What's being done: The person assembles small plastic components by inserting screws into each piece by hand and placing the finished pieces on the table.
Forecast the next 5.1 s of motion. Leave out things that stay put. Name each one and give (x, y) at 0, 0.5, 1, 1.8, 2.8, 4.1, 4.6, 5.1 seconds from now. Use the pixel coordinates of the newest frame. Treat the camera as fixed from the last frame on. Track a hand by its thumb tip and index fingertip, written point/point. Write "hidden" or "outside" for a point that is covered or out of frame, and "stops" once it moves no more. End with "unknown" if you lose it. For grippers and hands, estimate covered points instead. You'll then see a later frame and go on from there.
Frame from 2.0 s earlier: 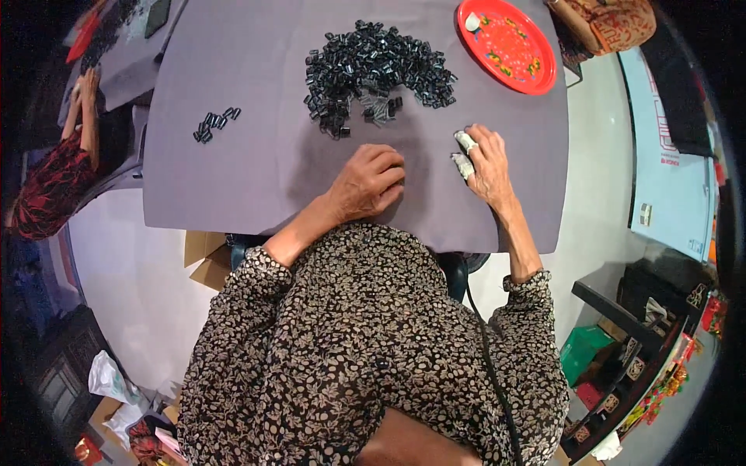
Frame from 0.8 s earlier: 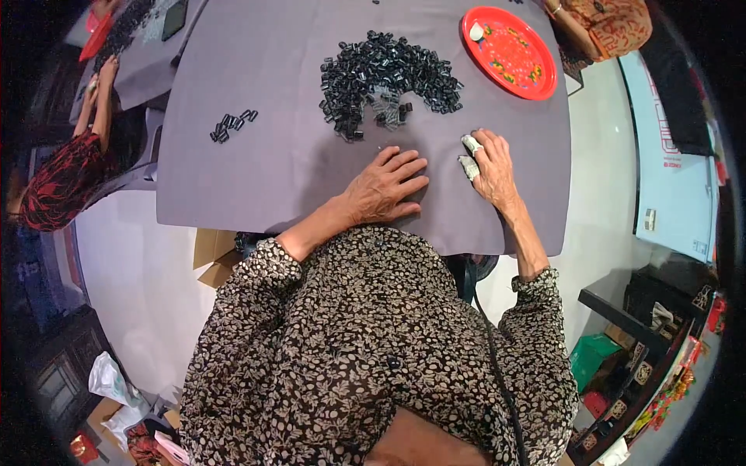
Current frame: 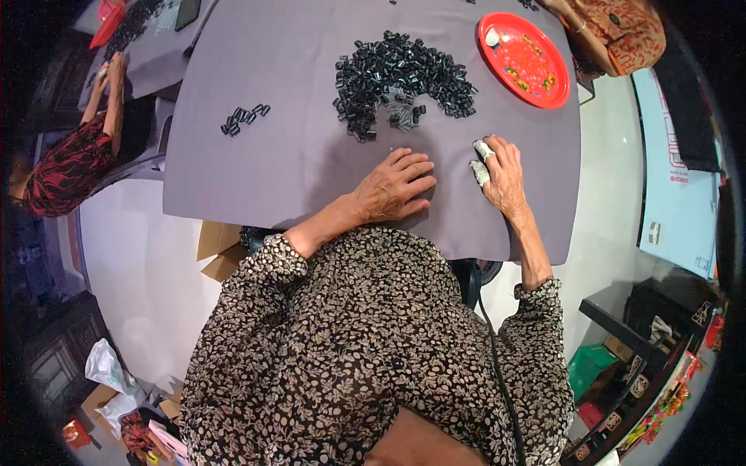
left hand: (424, 206)/(430, 182) (448, 213)/(461, 196) (642, 377)/(648, 369) (661, 342)/(662, 336) (654, 346)/(651, 339) (628, 369)/(617, 357) (390, 153)/(379, 100) (371, 106)/(363, 65)
right hand: (477, 165)/(482, 146) (479, 166)/(483, 150) (482, 162)/(485, 146) (481, 160)/(485, 143) (485, 159)/(486, 142) (483, 161)/(488, 148) (479, 139)/(486, 119) (444, 102)/(457, 71)

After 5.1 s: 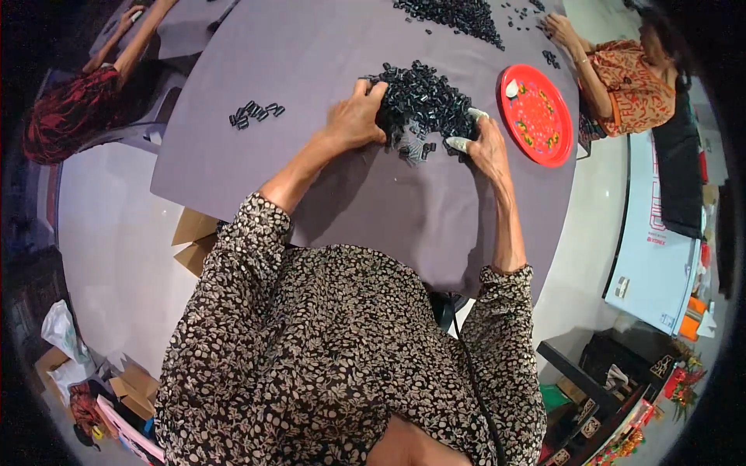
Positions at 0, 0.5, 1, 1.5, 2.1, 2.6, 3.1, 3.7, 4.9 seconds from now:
pile of small black plastic pieces: (424, 104) (424, 108) (419, 112) (415, 128) (415, 126) (414, 115) (411, 117) (415, 114) (417, 100)
left hand: (382, 130)/(385, 88) (420, 122)/(431, 101) (401, 89)/(390, 51) (421, 128)/(428, 80) (414, 122)/(428, 87) (376, 167)/(374, 104) (415, 129)/(423, 87) (377, 148)/(381, 106) (404, 108)/(407, 90)
right hand: (453, 141)/(472, 114) (435, 123)/(441, 98) (469, 104)/(483, 91) (442, 96)/(448, 93) (448, 106)/(448, 98) (464, 140)/(466, 139) (439, 103)/(437, 100) (464, 139)/(468, 129) (450, 115)/(451, 100)

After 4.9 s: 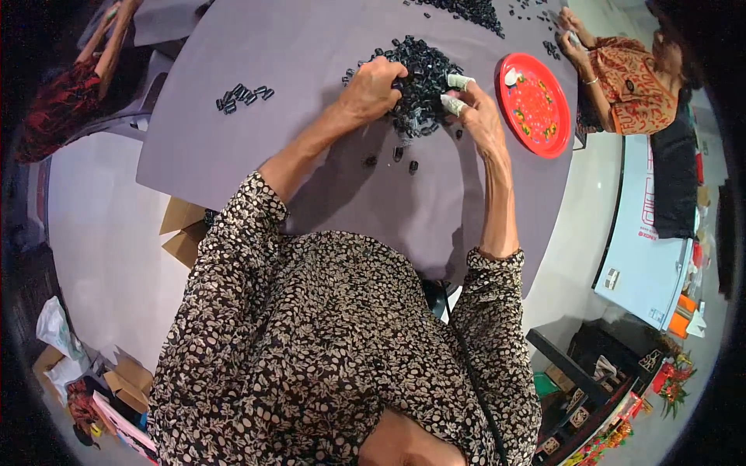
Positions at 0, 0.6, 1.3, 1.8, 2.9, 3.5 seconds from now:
small black plastic piece: (413, 167) (413, 167) (413, 167) (423, 149) (421, 123) (447, 108)
left hand: (398, 91)/(403, 73) (399, 178)/(406, 159) (380, 141)/(384, 122) (374, 156)/(375, 147) (402, 132)/(403, 120) (418, 76)/(419, 77)
right hand: (446, 100)/(448, 85) (425, 155)/(422, 144) (434, 150)/(439, 135) (421, 157)/(429, 146) (433, 133)/(433, 128) (449, 110)/(447, 105)

